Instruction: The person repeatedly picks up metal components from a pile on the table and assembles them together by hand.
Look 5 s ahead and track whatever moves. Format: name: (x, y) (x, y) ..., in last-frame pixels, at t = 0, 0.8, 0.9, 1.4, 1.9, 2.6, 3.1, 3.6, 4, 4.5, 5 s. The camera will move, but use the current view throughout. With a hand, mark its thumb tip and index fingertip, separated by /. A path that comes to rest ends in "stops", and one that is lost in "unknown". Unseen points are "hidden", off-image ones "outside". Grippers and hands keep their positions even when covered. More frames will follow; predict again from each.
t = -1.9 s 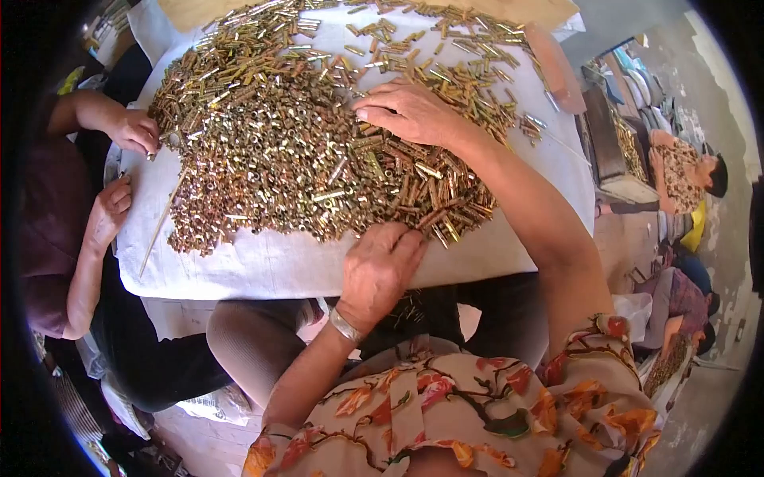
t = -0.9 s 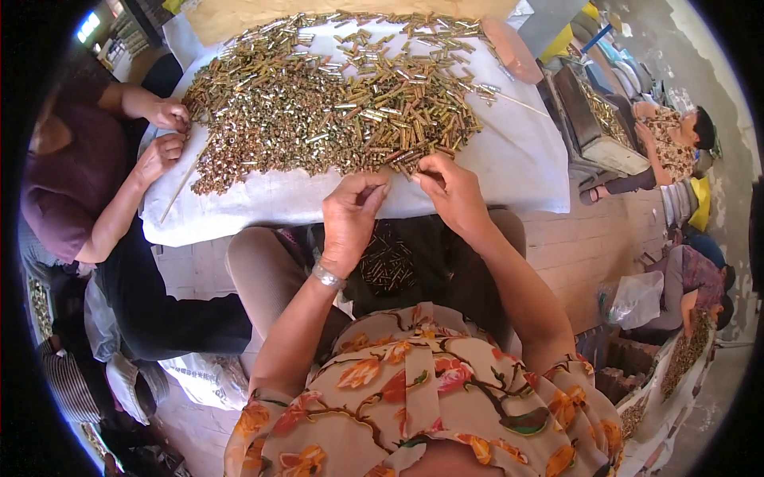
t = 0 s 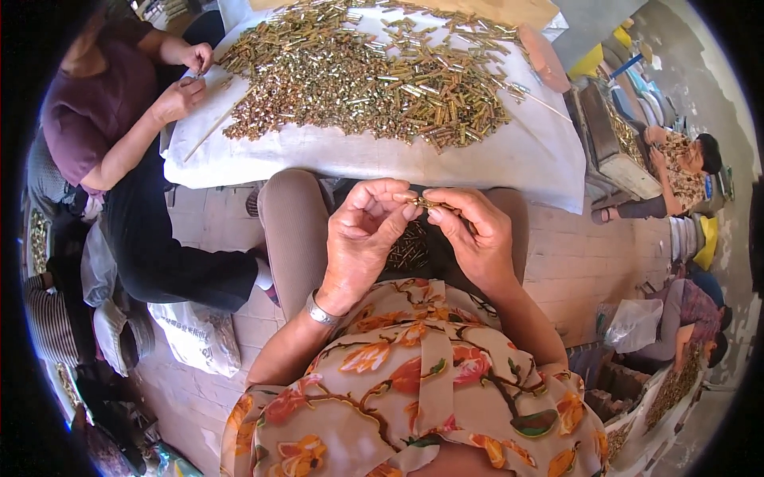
brass metal tube: (425, 203) (422, 210) (422, 211) (422, 234) hidden hidden hidden hidden hidden hidden hidden
brass metal tube: hidden hidden hidden hidden hidden (455, 161) (427, 201) (429, 203) (430, 213) (422, 238) (421, 211)
brass metal tube: hidden hidden hidden hidden hidden (472, 196) (451, 240) (452, 240) (459, 245) (457, 252) (451, 238)
left hand: (409, 210)/(404, 187) (408, 218)/(405, 197) (412, 223)/(411, 204) (413, 232)/(419, 218) (412, 142)/(411, 141) (416, 163)/(418, 156) (411, 206)/(409, 187) (412, 208)/(408, 191) (413, 218)/(414, 198) (409, 240)/(416, 234) (400, 212)/(412, 207)
right hand: (436, 212)/(434, 196) (440, 217)/(437, 202) (443, 218)/(440, 203) (435, 234)/(420, 230) (440, 148)/(446, 144) (465, 169)/(454, 165) (446, 209)/(440, 194) (446, 211)/(439, 195) (452, 213)/(443, 200) (439, 227)/(423, 232) (439, 207)/(423, 206)

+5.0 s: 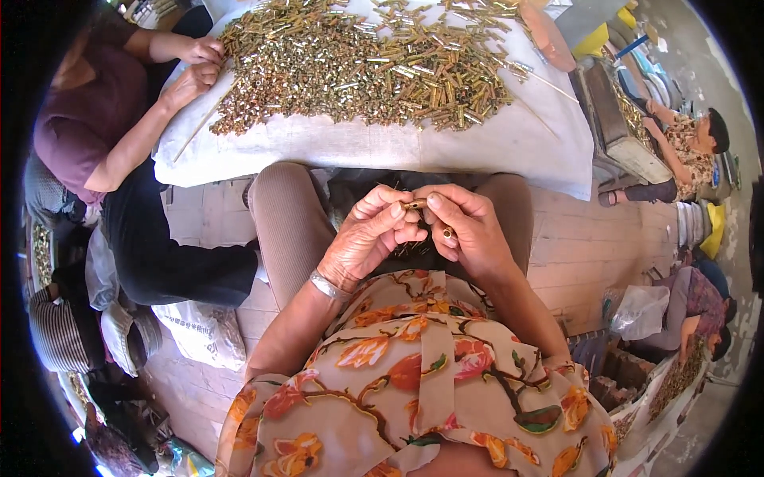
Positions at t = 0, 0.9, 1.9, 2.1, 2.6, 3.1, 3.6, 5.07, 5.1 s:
brass metal tube: (415, 204) (408, 199) (416, 173) (418, 154) (416, 156) (414, 157) (417, 198) hidden hidden
brass metal tube: (448, 233) (436, 233) (443, 195) (443, 173) (441, 174) (440, 176) (447, 215) (422, 189) (421, 190)
left hand: (392, 206)/(406, 200) (386, 196)/(395, 198) (399, 173)/(407, 169) (409, 165)/(410, 157) (403, 152)/(402, 141) (406, 165)/(405, 150) (412, 203)/(413, 195) (405, 193)/(402, 171) (405, 195)/(401, 172)
right hand: (434, 200)/(417, 199) (426, 198)/(412, 203) (427, 168)/(420, 177) (428, 148)/(428, 164) (408, 137)/(415, 136) (426, 152)/(423, 162) (431, 187)/(424, 202) (438, 199)/(431, 183) (437, 200)/(430, 184)

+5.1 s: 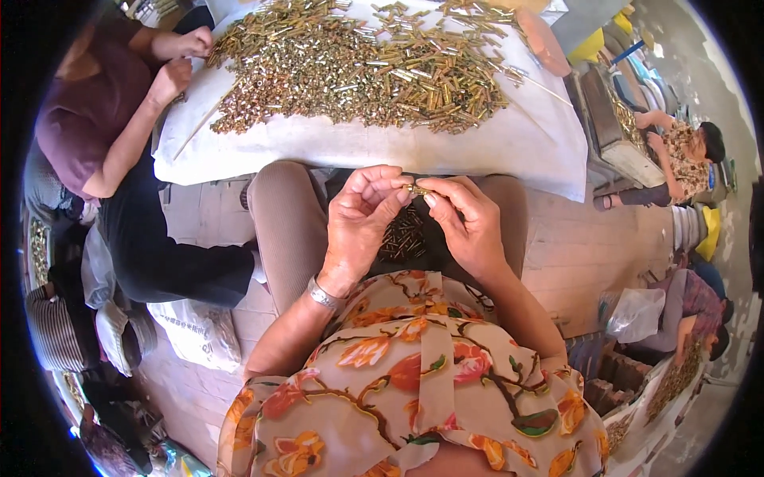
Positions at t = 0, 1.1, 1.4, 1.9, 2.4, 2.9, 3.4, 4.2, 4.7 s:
brass metal tube: (418, 188) (408, 202) (416, 231) hidden hidden hidden hidden hidden hidden
brass metal tube: hidden hidden hidden hidden (436, 127) (429, 182) (416, 196) (445, 209) hidden
left hand: (402, 193)/(398, 172) (392, 207)/(393, 192) (402, 243)/(408, 235) (407, 143)/(406, 137) (415, 128)/(415, 128) (399, 179)/(406, 169) (400, 204)/(405, 189) (420, 182)/(423, 176) (432, 136)/(434, 129)
right hand: (434, 198)/(427, 182) (428, 206)/(421, 193) (426, 229)/(413, 227) (443, 145)/(436, 157) (440, 133)/(444, 124) (440, 190)/(435, 180) (433, 202)/(430, 188) (447, 181)/(437, 203) (471, 121)/(476, 114)

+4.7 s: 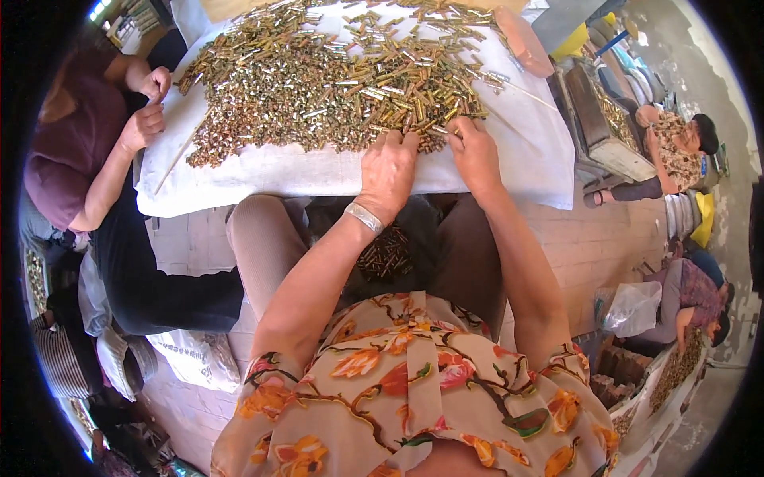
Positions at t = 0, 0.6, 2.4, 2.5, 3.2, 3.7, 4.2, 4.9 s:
brass metal tube: (442, 130) (440, 176) (395, 253) (393, 251) (400, 233) hidden hidden hidden
brass metal tube: hidden hidden hidden hidden hidden hidden (416, 201) (390, 228)
left hand: (409, 155)/(410, 148) (405, 172)/(405, 163) (374, 254)/(384, 248) (372, 252)/(383, 246) (395, 176)/(396, 169) (422, 150)/(418, 142) (388, 197)/(397, 189) (374, 234)/(380, 219)
right hand: (450, 136)/(455, 128) (455, 183)/(443, 175) (414, 245)/(398, 249) (413, 245)/(396, 249) (413, 210)/(406, 211) (447, 138)/(451, 136) (431, 205)/(423, 194) (406, 232)/(399, 218)

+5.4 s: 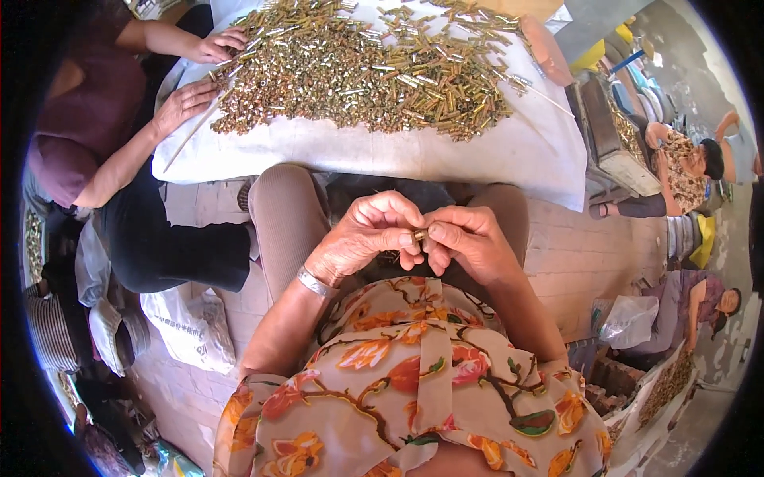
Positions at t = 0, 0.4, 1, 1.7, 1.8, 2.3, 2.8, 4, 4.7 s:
brass metal tube: hidden (424, 119) (429, 127) (409, 201) (408, 201) (408, 204) (405, 204) (406, 221) (410, 210)
left hand: (411, 234)/(421, 217) (373, 133)/(368, 123) (372, 140)/(376, 135) (392, 203)/(400, 192) (393, 205)/(399, 193) (392, 209)/(397, 194) (390, 212)/(396, 196) (388, 220)/(397, 218) (394, 206)/(399, 210)
right hand: (437, 226)/(419, 229) (428, 124)/(436, 118) (431, 146)/(432, 138) (426, 209)/(420, 192) (427, 211)/(420, 193) (426, 216)/(419, 197) (425, 216)/(417, 198) (425, 219)/(407, 216) (424, 212)/(414, 205)

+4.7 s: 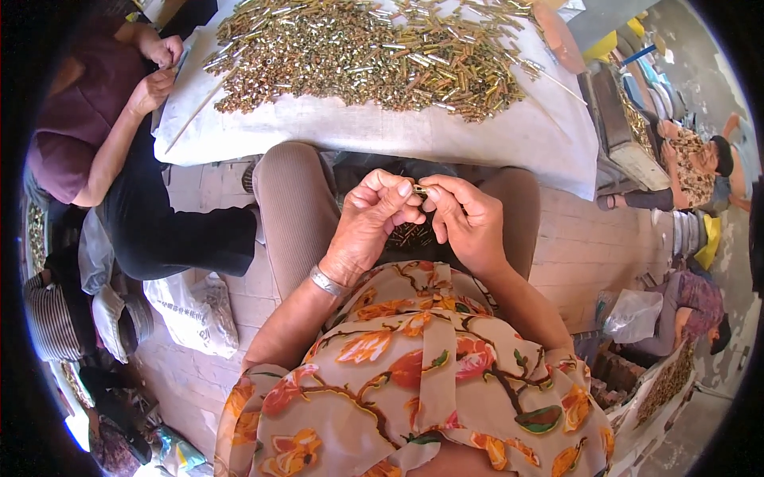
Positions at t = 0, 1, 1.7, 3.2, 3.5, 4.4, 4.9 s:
brass metal tube: hidden hidden (438, 105) (424, 181) (429, 196) hidden hidden
left hand: (403, 185)/(409, 190) (396, 184)/(418, 164) (394, 115)/(392, 107) (405, 187)/(400, 168) (410, 209)/(415, 192) (408, 115)/(407, 108) (407, 134)/(408, 125)
right hand: (435, 192)/(424, 184) (425, 187)/(411, 196) (445, 108)/(449, 103) (439, 191)/(435, 175) (448, 198)/(438, 187) (476, 103)/(475, 95) (468, 140)/(460, 137)

